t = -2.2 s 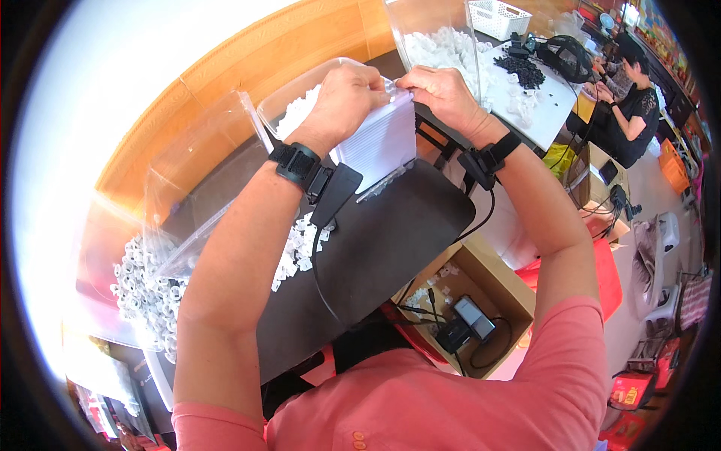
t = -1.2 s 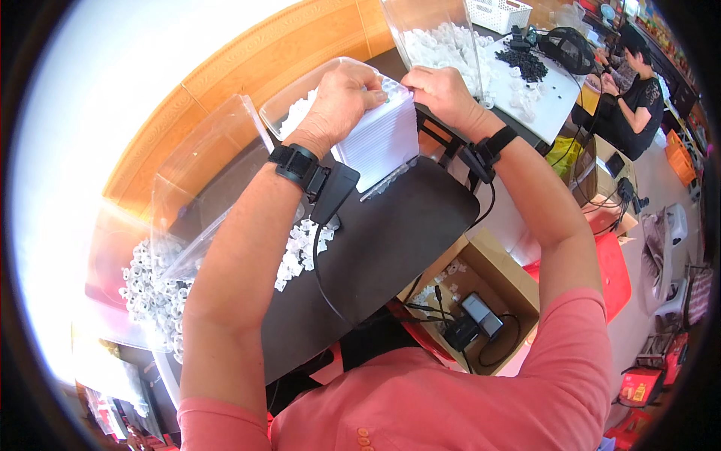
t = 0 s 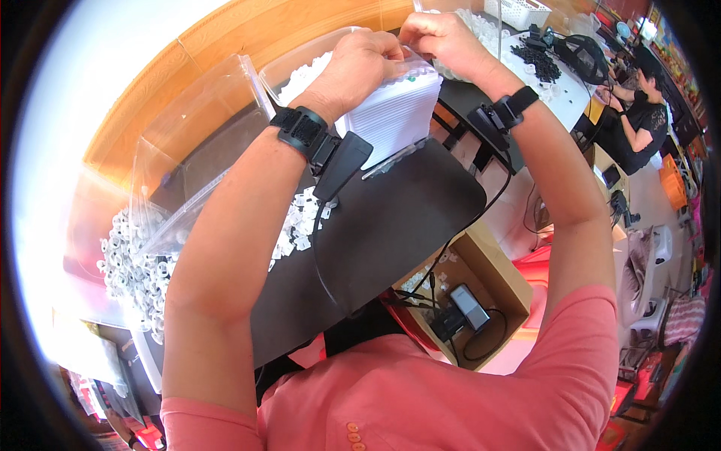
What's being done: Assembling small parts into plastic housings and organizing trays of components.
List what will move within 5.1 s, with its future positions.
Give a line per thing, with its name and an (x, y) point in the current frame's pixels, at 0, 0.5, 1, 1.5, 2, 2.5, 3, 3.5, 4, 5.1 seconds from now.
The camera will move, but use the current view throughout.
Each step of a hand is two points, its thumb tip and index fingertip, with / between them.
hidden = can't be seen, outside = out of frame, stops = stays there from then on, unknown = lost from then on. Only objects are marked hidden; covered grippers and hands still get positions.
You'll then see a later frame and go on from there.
left hand: (402, 69)/(395, 65) (399, 69)/(396, 55) (366, 78)/(328, 71) (329, 62)/(339, 82) (346, 66)/(348, 80) (320, 73)/(335, 93) (330, 79)/(329, 98) (319, 87)/(327, 102) (328, 86)/(335, 94) (343, 86)/(355, 105)
right hand: (412, 45)/(405, 45) (399, 49)/(383, 48) (404, 41)/(393, 47) (414, 43)/(394, 69) (431, 47)/(399, 69) (415, 58)/(399, 68) (421, 59)/(406, 70) (427, 60)/(408, 70) (432, 59)/(412, 69) (434, 78)/(445, 93)

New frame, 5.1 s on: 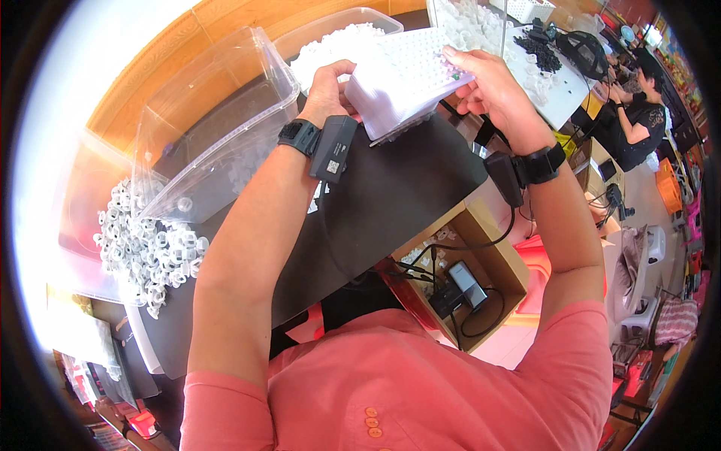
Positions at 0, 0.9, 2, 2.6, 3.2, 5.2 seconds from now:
tall stack of white plastic trays: (406, 83) (417, 106) (424, 135) (420, 147) (424, 157) (407, 160)
left hand: (354, 59)/(363, 79) (389, 71)/(387, 71) (392, 105)/(393, 85) (395, 102)/(397, 96) (370, 100)/(362, 89) (334, 166)/(382, 191)
right hand: (442, 53)/(450, 71) (465, 98)/(445, 97) (473, 156)/(452, 131) (449, 187)/(462, 145) (480, 195)/(478, 150) (424, 107)/(406, 106)

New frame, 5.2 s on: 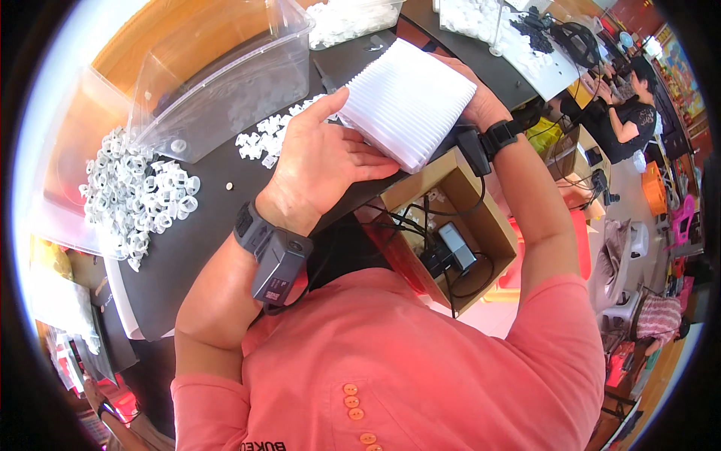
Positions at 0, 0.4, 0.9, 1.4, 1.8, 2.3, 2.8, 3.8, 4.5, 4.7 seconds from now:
tall stack of white plastic trays: (407, 104) (397, 103) (385, 108) (388, 112) (397, 111) (387, 116) (357, 143) (341, 160) (355, 188) (375, 188)
empty white dimpled tray: hidden hidden hidden hidden hidden hidden (356, 96) (348, 127) (357, 173) (376, 172)
left hand: (344, 89)/(382, 128) (325, 88)/(374, 120) (303, 99)/(360, 114) (322, 106)/(361, 109) (333, 103)/(368, 110) (322, 104)/(351, 109) (289, 137)/(307, 142) (305, 73)/(331, 102) (317, 137)/(347, 139) (337, 140)/(365, 138)
right hand: (423, 63)/(406, 62) (414, 49)/(392, 47) (395, 46)/(379, 43) (399, 48)/(381, 41) (411, 48)/(391, 38) (401, 53)/(386, 42) (324, 92)/(319, 61) (434, 172)/(414, 170) (435, 192)/(391, 173) (450, 187)/(407, 171)

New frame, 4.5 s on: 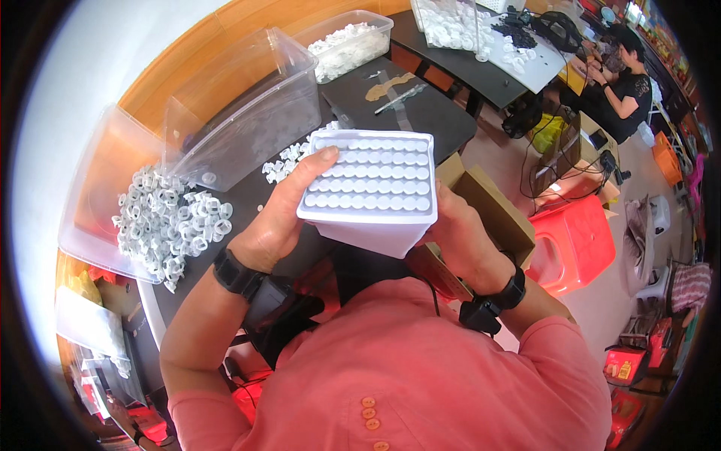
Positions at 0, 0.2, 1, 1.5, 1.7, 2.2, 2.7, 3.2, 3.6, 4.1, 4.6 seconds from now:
tall stack of white plastic trays: (370, 189) (387, 186) (388, 49) (373, 62) (368, 60) (376, 62) stops
empty white dimpled tray: (370, 176) (385, 173) (385, 31) (366, 38) (361, 37) (370, 36) (381, 30) stops
left hand: (333, 147)/(359, 151) (349, 146)/(373, 147) (352, 20)/(362, 27) (337, 34)/(348, 47) (336, 34)/(349, 43) (336, 30)/(356, 37) (387, 66)/(354, 41) (371, 29)/(362, 25) (365, 28)/(356, 25) stops
right hand: (436, 181)/(401, 178) (450, 177)/(414, 173) (420, 9)/(398, 20) (397, 28)/(383, 41) (391, 29)/(378, 37) (403, 40)/(393, 48) (417, 29)/(411, 32) (397, 40)/(388, 33) (403, 51)/(402, 52) (397, 56)/(391, 50) (386, 39)/(379, 34)

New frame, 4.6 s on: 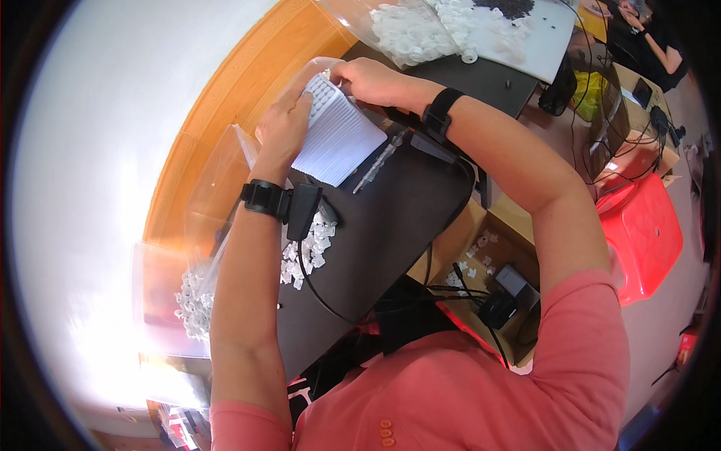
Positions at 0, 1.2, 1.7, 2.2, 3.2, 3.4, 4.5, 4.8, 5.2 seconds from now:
empty white dimpled tray: (319, 97) (319, 97) (330, 97) (286, 85) (422, 157) (419, 165) (401, 187) stops
left hand: (307, 95)/(302, 89) (320, 91)/(318, 83) (327, 76)/(321, 75) (262, 64)/(252, 68) (307, 344)/(302, 333) (309, 342)/(306, 330) (319, 137)/(279, 99) (342, 128)/(296, 96) (345, 122)/(304, 95)
right hand: (343, 91)/(337, 87) (353, 42)/(358, 33) (336, 71)/(334, 60) (294, 47)/(293, 19) (451, 130)/(448, 107) (437, 150)/(430, 138) (343, 66)/(362, 76) (347, 74)/(359, 81) (343, 78)/(354, 80)

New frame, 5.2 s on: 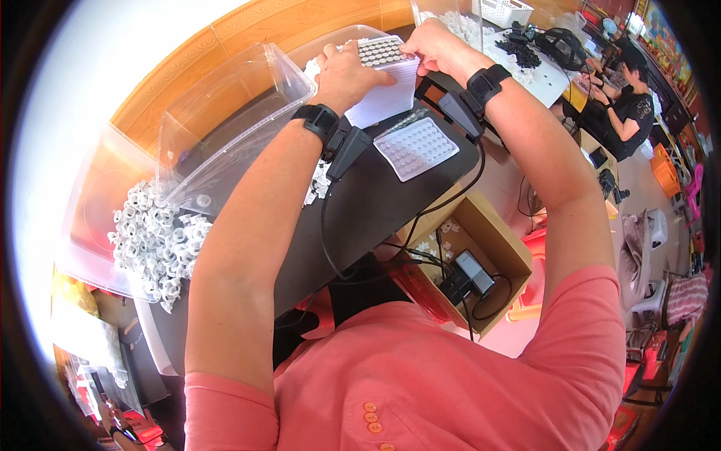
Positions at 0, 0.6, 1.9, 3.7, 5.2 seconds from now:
white trays of button batteries: (377, 52) (375, 52) (377, 50) (380, 43) (287, 259)
left hand: (389, 80)/(356, 45) (391, 82)/(357, 47) (396, 73)/(352, 47) (397, 70)/(356, 31) (250, 284)/(272, 276)
right hand: (401, 47)/(406, 53) (399, 45)/(403, 48) (393, 33)/(398, 47) (396, 35)/(393, 40) (319, 233)/(315, 227)

